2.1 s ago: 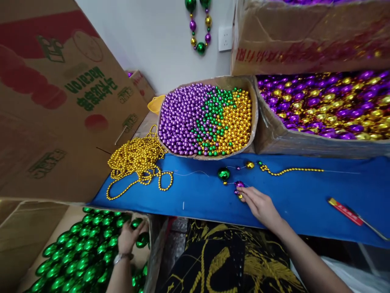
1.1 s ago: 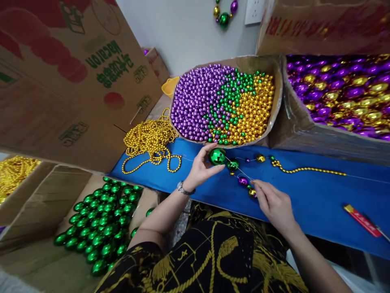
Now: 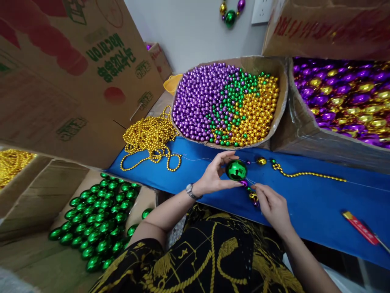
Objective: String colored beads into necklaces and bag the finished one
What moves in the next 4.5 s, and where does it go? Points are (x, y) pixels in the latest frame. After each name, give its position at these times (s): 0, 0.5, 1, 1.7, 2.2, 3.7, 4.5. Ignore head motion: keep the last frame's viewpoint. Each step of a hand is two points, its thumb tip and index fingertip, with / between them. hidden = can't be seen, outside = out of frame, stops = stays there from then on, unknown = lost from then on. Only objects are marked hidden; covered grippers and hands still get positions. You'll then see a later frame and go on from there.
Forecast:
long beading needle: (250, 181) (251, 181) (252, 181) (245, 164) (257, 161) hidden (284, 171)
partly strung bead necklace: (245, 173) (246, 172) (244, 171) (238, 170) stops
large green oval bead: (236, 170) (238, 170) (239, 169) (255, 177) (267, 177) (271, 184) (291, 188)
left hand: (240, 188)/(235, 154) (239, 188)/(240, 158) (239, 176)/(238, 156) (241, 156)/(245, 144) (256, 133)/(259, 132) (278, 178)/(274, 176) (343, 104)/(352, 101)
right hand: (257, 191)/(251, 187) (258, 190)/(252, 187) (258, 190)/(254, 186) (264, 189)/(260, 186) (275, 191)/(271, 188) (277, 190)/(274, 187) (296, 184)/(287, 176)

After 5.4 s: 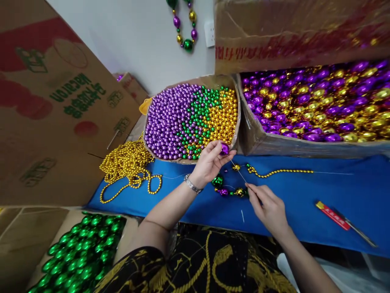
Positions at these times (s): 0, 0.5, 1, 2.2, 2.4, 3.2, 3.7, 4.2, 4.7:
long beading needle: (240, 174) (242, 175) (240, 177) (239, 165) (234, 166) (233, 168) (249, 163) (256, 158) (233, 160)
large green oval bead: (250, 193) (248, 192) (246, 194) (247, 194) (244, 194) (247, 196) (256, 194) (258, 191) (250, 195)
purple oval bead: (224, 150) (226, 155) (225, 162) (247, 179) (242, 180) (242, 180) (258, 179) (262, 176) (242, 175)
small green bead: hidden hidden hidden hidden (207, 141) (223, 156) (254, 172) (259, 167) (237, 167)
gold oval bead: hidden hidden hidden hidden hidden hidden hidden (285, 99) (226, 143)
left hand: (223, 141)/(223, 144) (233, 158)/(228, 150) (229, 165)/(226, 156) (199, 142)/(202, 143) (209, 143)/(211, 140) (226, 161)/(226, 154) (277, 114)/(287, 115) (287, 108)/(289, 103) (226, 138)/(227, 134)
right hand: (251, 193)/(244, 184) (250, 191)/(245, 183) (248, 192)/(244, 184) (251, 192)/(248, 187) (248, 192)/(244, 187) (249, 193)/(244, 186) (262, 191)/(257, 187) (266, 188)/(260, 184) (247, 188)/(245, 183)

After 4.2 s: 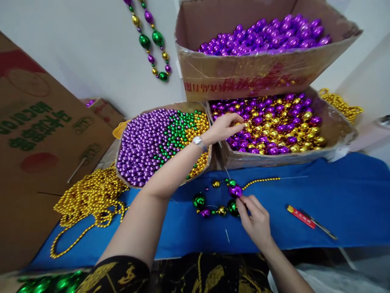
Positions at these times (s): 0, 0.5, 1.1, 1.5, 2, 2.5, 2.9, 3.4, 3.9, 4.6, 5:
long beading needle: (229, 175) (209, 179) (213, 176) (212, 182) hidden hidden hidden hidden hidden hidden hidden
large green oval bead: (233, 208) (227, 213) (227, 210) (227, 208) (226, 208) (223, 207) (221, 206) (222, 209) stops
purple oval bead: (235, 191) (219, 193) (223, 190) (221, 192) (221, 195) stops
small green bead: (232, 183) (214, 186) (218, 183) (214, 187) (216, 189) stops
gold oval bead: (242, 124) (199, 165) (195, 170) (200, 178) (201, 179) (199, 179) (197, 179) (196, 179) (196, 179) (195, 180) (199, 183)
left hand: (244, 131)/(245, 127) (198, 161)/(200, 157) (194, 169)/(197, 163) (204, 183)/(204, 169) (205, 183)/(205, 173) (203, 182)/(205, 172) (200, 185)/(203, 171) (199, 183)/(198, 172) (197, 183)/(198, 173) (198, 184)/(198, 174) (202, 190)/(203, 176)
right hand: (240, 203)/(235, 200) (225, 205)/(222, 201) (228, 203)/(225, 198) (229, 203)/(226, 197) (227, 204)/(226, 201) (224, 205)/(222, 203) (224, 205)/(221, 201) (225, 206)/(224, 202) (226, 205)/(223, 201) (225, 207)/(222, 203) (224, 206)/(221, 203)

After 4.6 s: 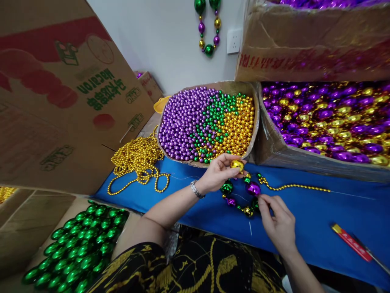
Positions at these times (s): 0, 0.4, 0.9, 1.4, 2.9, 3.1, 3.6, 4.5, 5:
long beading needle: hidden hidden (263, 195) (234, 162) hidden hidden (258, 171) (302, 187) (309, 184)
partly strung bead necklace: (227, 188) (227, 188) (227, 188) (227, 188) (227, 188) (227, 188) (229, 188) (243, 203) (233, 186)
large green oval bead: (256, 203) (255, 203) (256, 203) (255, 204) (256, 204) (257, 205) (260, 201) (264, 203) hidden
purple oval bead: (253, 189) (254, 188) (257, 189) (252, 188) (254, 188) (254, 189) (265, 189) (269, 200) (273, 207)
small green bead: (247, 180) (248, 181) (252, 181) (246, 180) (248, 178) (248, 178) (260, 183) (273, 197) (282, 208)
gold oval bead: (237, 166) (241, 170) (245, 172) (239, 170) (240, 169) (240, 170) (255, 176) (283, 204) (293, 208)
small purple bead: hidden hidden hidden (229, 155) (231, 158) (231, 157) hidden hidden (303, 210)
left hand: (241, 171)/(240, 161) (244, 178)/(245, 164) (208, 147)/(210, 149) (229, 154)/(233, 153) (232, 156)/(234, 154) (232, 155)/(235, 154) (257, 171)/(255, 166) (315, 185)/(307, 182) (259, 210)/(263, 202)
right hand: (260, 201)/(257, 197) (258, 200)/(256, 197) (261, 199)/(260, 197) (260, 200)/(257, 197) (263, 201)/(259, 197) (263, 201)/(260, 197) (271, 198)/(272, 189) (293, 202)/(288, 197) (311, 207)/(303, 201)

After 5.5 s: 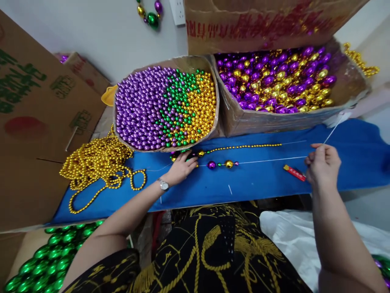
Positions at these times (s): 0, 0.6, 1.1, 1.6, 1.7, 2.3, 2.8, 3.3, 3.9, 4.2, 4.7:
long beading needle: (330, 134) (312, 136) (297, 138) (226, 170) (213, 170) (209, 172) (211, 172) (215, 173) (214, 153) (217, 152) (220, 152)
partly strung bead necklace: (183, 155) (168, 163) (166, 166) stops
large green oval bead: hidden hidden (124, 245) (80, 213) (66, 201) (183, 156) (182, 158) (196, 165) (225, 164) (228, 163) (231, 162)
small gold bead: hidden hidden hidden hidden hidden hidden hidden hidden hidden (193, 125) (210, 142)
left hand: (190, 167)/(198, 165) (127, 186)/(124, 173) (136, 239)/(131, 243) unknown
right hand: (319, 142)/(313, 147) (332, 147)/(325, 151) (285, 150)/(281, 152) (235, 172)/(231, 169) (224, 179)/(219, 176) (224, 187)/(218, 183) (226, 186)/(222, 181) (224, 182)/(220, 177) (234, 176)/(231, 173) (237, 174)/(234, 172) (240, 173)/(236, 171)

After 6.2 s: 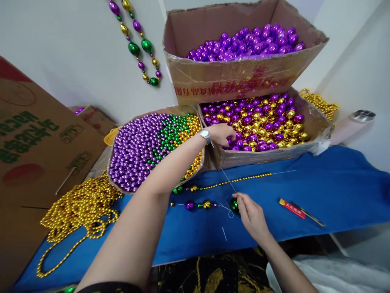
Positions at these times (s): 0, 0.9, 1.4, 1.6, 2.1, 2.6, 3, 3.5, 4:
long beading needle: (229, 181) (219, 185) (223, 188) (224, 190) (215, 178) (211, 180) (210, 183) (222, 175) (230, 170)
large green oval bead: (236, 205) (227, 208) (227, 207) (227, 207) (226, 208) (225, 209) (225, 209) (232, 200) (240, 198)
purple oval bead: (230, 139) (204, 164) (210, 174) (214, 181) (224, 190) (222, 193) (221, 194) (233, 190) (241, 184)
small green bead: hidden hidden hidden hidden hidden (194, 165) (198, 172) (227, 182) (235, 177)
left hand: (227, 145)/(233, 144) (200, 158)/(206, 162) (209, 173)/(208, 168) (214, 182)/(212, 175) (179, 170)/(179, 168) (193, 165)/(196, 162) (198, 172)/(201, 167) (226, 140)/(229, 133) (227, 123)/(229, 117)
right hand: (240, 199)/(234, 196) (230, 201)/(225, 197) (230, 201)/(226, 197) (229, 200)/(226, 196) (229, 201)/(227, 198) (228, 203)/(224, 201) (228, 204)/(223, 201) (237, 199)/(232, 197) (246, 196)/(241, 193)

